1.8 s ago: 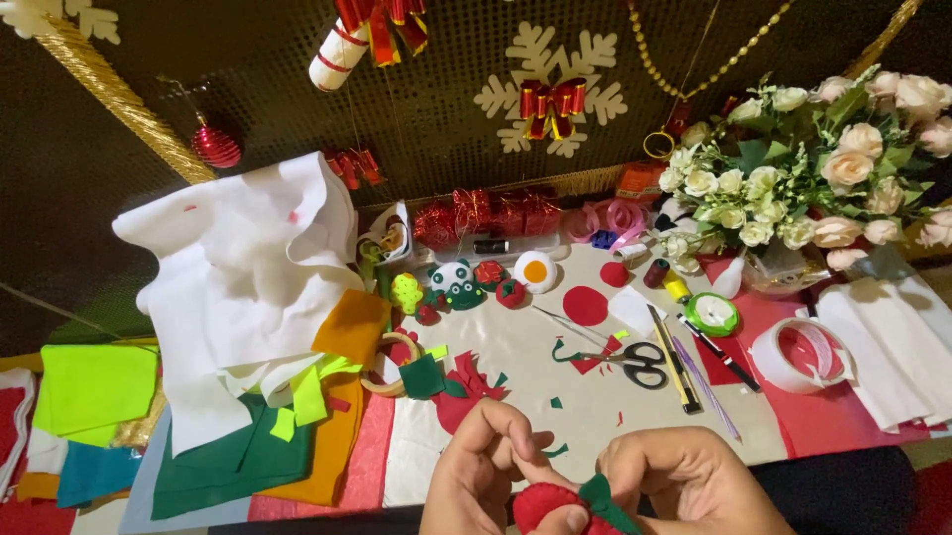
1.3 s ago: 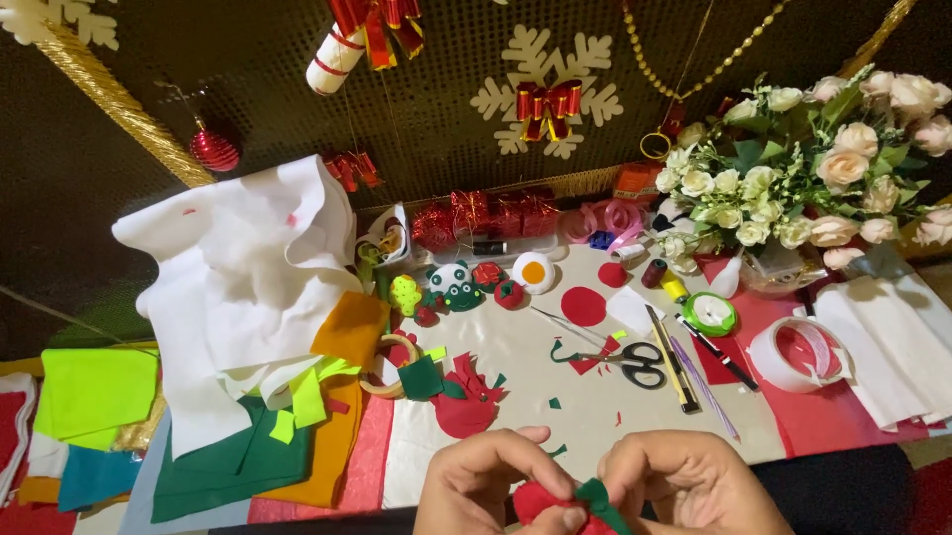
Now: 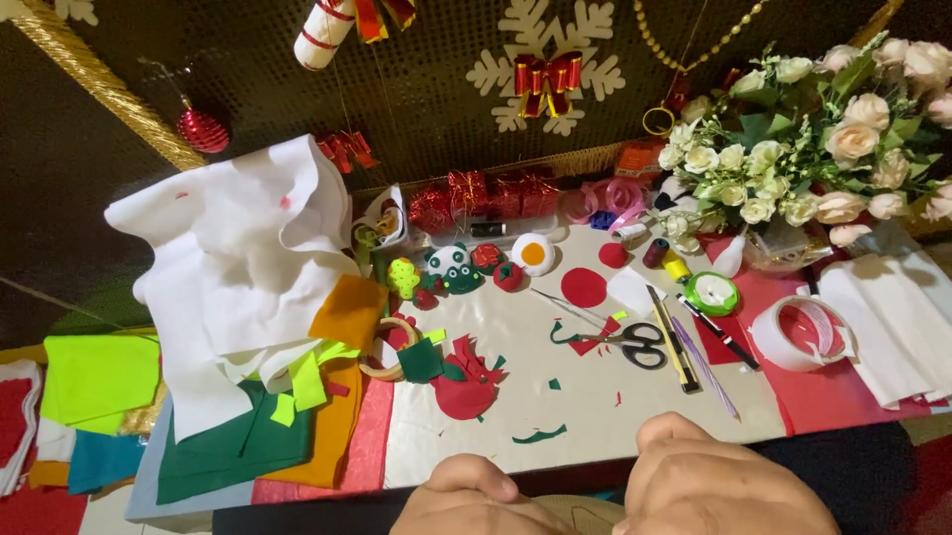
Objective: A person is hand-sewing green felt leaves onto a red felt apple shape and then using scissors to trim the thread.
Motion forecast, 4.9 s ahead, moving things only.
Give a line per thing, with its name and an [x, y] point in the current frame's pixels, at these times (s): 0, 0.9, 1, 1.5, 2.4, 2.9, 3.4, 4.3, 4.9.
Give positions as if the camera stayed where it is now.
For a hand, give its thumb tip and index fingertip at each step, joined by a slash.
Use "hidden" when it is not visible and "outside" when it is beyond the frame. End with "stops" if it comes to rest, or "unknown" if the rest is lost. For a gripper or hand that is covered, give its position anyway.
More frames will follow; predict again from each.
red felt apple with green leaves: hidden hidden hidden hidden [533, 323] [535, 331] [540, 337] [544, 345] [545, 353]
left hand: [517, 529]/outside outside outside [517, 533]/outside [516, 311]/[516, 314] [521, 321]/[521, 323] [529, 325]/[526, 328] [532, 332]/[528, 338] [533, 339]/[532, 343]
right hand: outside outside outside outside [548, 304]/[537, 298] [547, 316]/[539, 310] [553, 321]/[546, 315] [554, 331]/[550, 326] [558, 335]/[552, 331]

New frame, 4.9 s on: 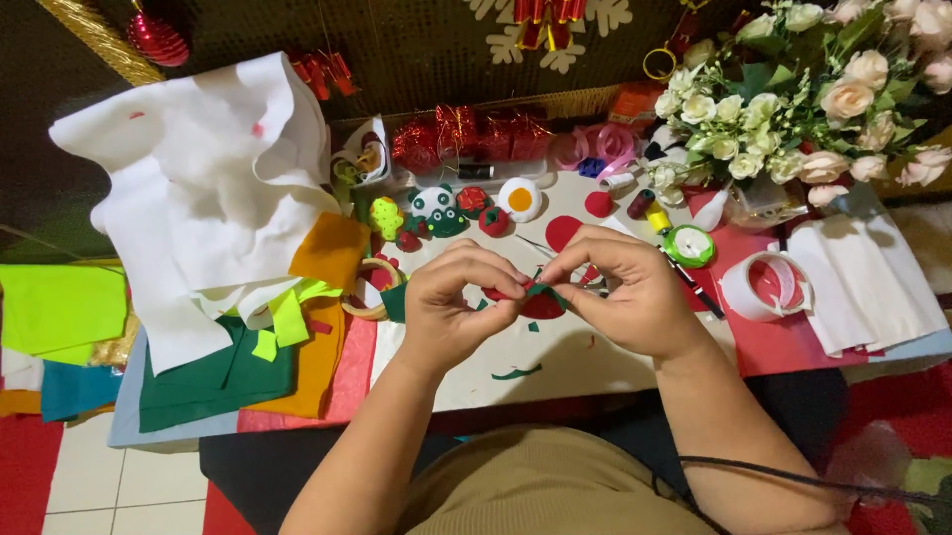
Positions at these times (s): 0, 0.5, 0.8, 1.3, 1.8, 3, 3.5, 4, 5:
red felt apple with green leaves: [535, 302] [563, 369] [562, 381] [549, 399] [558, 404] [556, 417] [562, 413] [550, 393] [533, 371]
sewing needle with thread: hidden hidden [569, 341] [569, 367] hidden hidden hidden [574, 382] hidden
left hand: [524, 288]/[525, 293] [543, 388]/[541, 386] [523, 396]/[546, 402] [549, 395]/[510, 336] [552, 384]/[518, 313] [548, 387]/[526, 322] [556, 389]/[524, 324] [558, 388]/[492, 340] [537, 366]/[465, 345]
right hand: [549, 285]/[544, 281] [577, 338]/[566, 343] [581, 353]/[572, 352] [589, 370]/[578, 362] [586, 371]/[582, 368] [587, 377]/[586, 370] [587, 391]/[594, 381] [603, 404]/[607, 388] outside/[771, 520]

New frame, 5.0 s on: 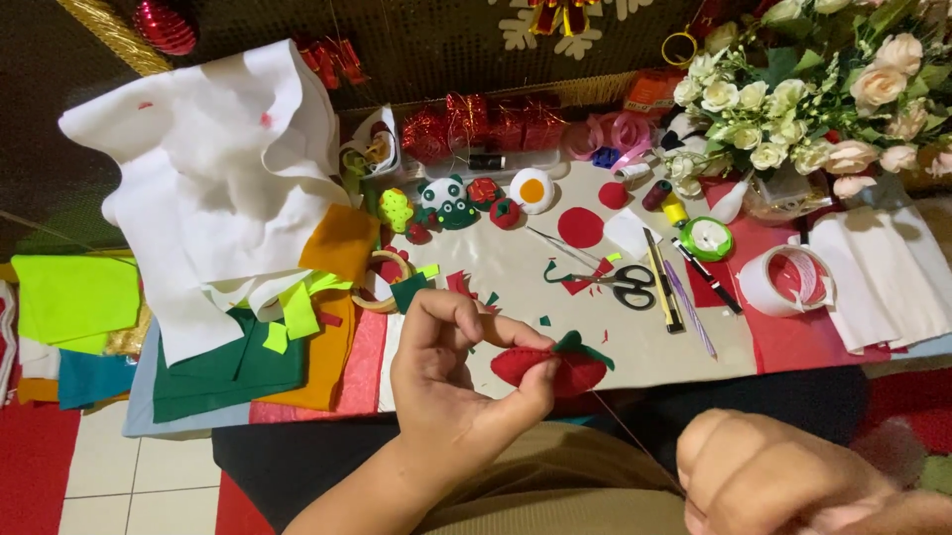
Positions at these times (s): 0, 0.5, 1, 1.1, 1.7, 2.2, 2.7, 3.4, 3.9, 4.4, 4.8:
red felt apple with green leaves: [550, 369] [550, 366] [564, 390] [565, 391] [564, 392] [567, 392] [567, 394] [576, 412] [572, 431] stops
sewing needle with thread: hidden hidden [594, 414] [586, 411] [584, 398] [586, 396] [586, 398] hidden hidden hidden hidden
left hand: [554, 364]/[480, 341] [552, 360]/[481, 343] [563, 375]/[493, 338] [563, 378]/[496, 338] [566, 382]/[498, 338] [570, 381]/[500, 338] [569, 382]/[499, 340] [575, 446]/[537, 434] [518, 522]/[572, 478] [506, 514]/[562, 490] [515, 524]/[549, 516]
right hand: outside/[807, 531] [818, 533]/outside [612, 439]/[680, 424] [608, 428]/[697, 424] [606, 423]/[698, 412] [607, 421]/[705, 415] [609, 425]/[704, 414] [622, 457]/[716, 450] [613, 478]/[684, 459] [622, 479]/[686, 462] [625, 479]/[688, 470]

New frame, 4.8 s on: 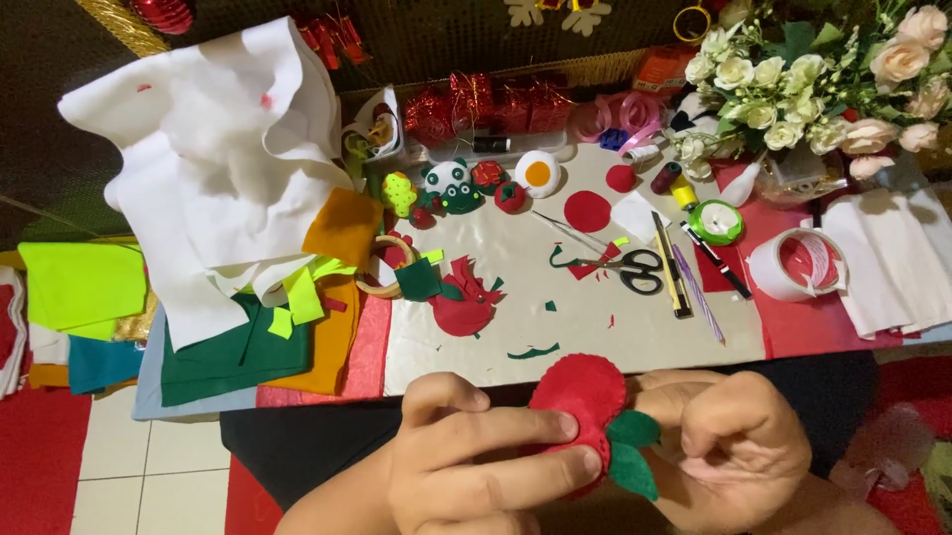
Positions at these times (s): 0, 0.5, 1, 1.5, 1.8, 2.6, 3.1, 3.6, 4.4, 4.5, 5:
red felt apple with green leaves: [583, 419] [582, 399] [583, 398] [592, 399] [605, 424] [590, 426] [587, 433] [588, 433] [589, 417] stops
left hand: [521, 506]/[555, 498] [538, 472]/[521, 489] [591, 394]/[528, 374] [587, 396]/[533, 368] [604, 423]/[537, 398] [536, 493]/[524, 519] [531, 497]/[543, 516] [549, 477]/[565, 480] [588, 402]/[537, 329] [588, 401]/[540, 324] [590, 400]/[531, 326]
right hand: [633, 462]/[698, 452] [624, 443]/[695, 403] [619, 387]/[612, 383] [686, 289]/[672, 295] [779, 268]/[770, 270] [663, 461]/[639, 452] [665, 502]/[627, 467] [653, 478]/[616, 460] [614, 380]/[598, 370] [610, 374]/[601, 369] [599, 383]/[603, 374]

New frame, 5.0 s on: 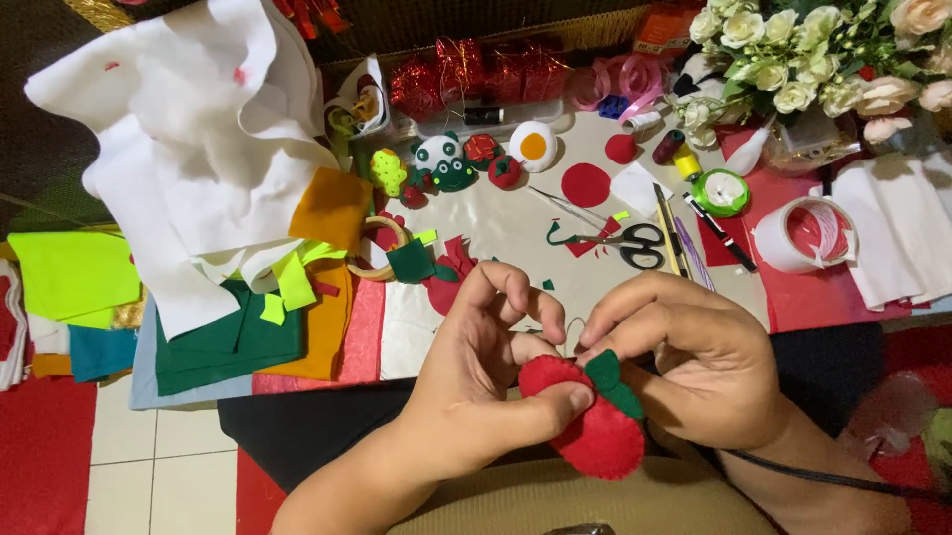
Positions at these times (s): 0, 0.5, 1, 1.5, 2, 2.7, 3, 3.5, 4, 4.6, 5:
red felt apple with green leaves: [585, 413] [576, 393] [572, 377] [571, 366] [570, 353] [565, 373] [563, 373] [561, 372] [563, 402] [552, 404] [554, 404]
sewing needle with thread: [577, 348] hidden hidden hidden [606, 403] [572, 378] [572, 373] [572, 370] hidden hidden hidden
left hand: [584, 398]/[520, 320] [577, 374]/[510, 311] [576, 363]/[508, 305] [575, 353]/[507, 299] [565, 334]/[510, 277] [557, 361]/[505, 305] [559, 364]/[502, 308] [564, 370]/[493, 316] [503, 507]/[560, 451] [532, 459]/[562, 473] [539, 445]/[569, 475]
right hand: [593, 380]/[597, 370] [645, 400]/[605, 340] [637, 385]/[643, 389] [848, 337]/[847, 332] [609, 404]/[706, 409] [582, 385]/[691, 415] [573, 379]/[682, 407] [577, 377]/[684, 409] [596, 453]/[708, 471] [585, 467]/[672, 467] [599, 461]/[666, 429]

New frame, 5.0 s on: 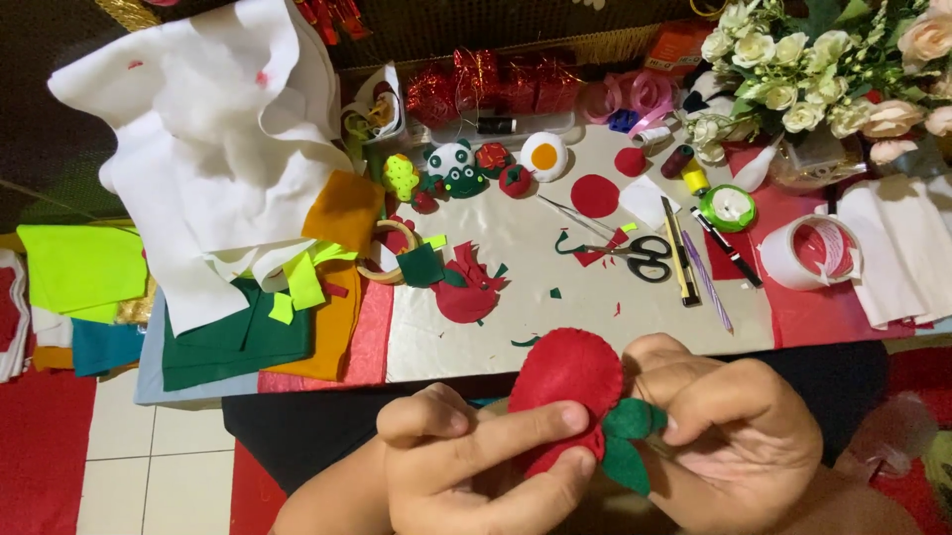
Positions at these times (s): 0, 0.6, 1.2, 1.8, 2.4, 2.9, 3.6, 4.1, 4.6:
red felt apple with green leaves: [573, 403] [581, 383] [599, 364] [587, 346] [573, 352] [598, 382] [602, 410] [601, 418] [583, 416]
sewing needle with thread: hidden hidden hidden hidden hidden [601, 331] [670, 231] [678, 205] [624, 402]
left hand: [559, 441]/[587, 472] [536, 444]/[579, 449] [589, 393]/[513, 412] [564, 366]/[493, 386] [561, 356]/[481, 338] [591, 378]/[513, 331] [592, 399]/[523, 336] [591, 406]/[520, 342] [485, 453]/[556, 490]
right hand: [616, 459]/[683, 430] [662, 427]/[715, 391] [659, 381]/[615, 335] [665, 365]/[664, 364] [656, 314]/[634, 305] [600, 306]/[605, 321] [674, 219]/[666, 232] [693, 205]/[683, 213] [663, 461]/[635, 435]

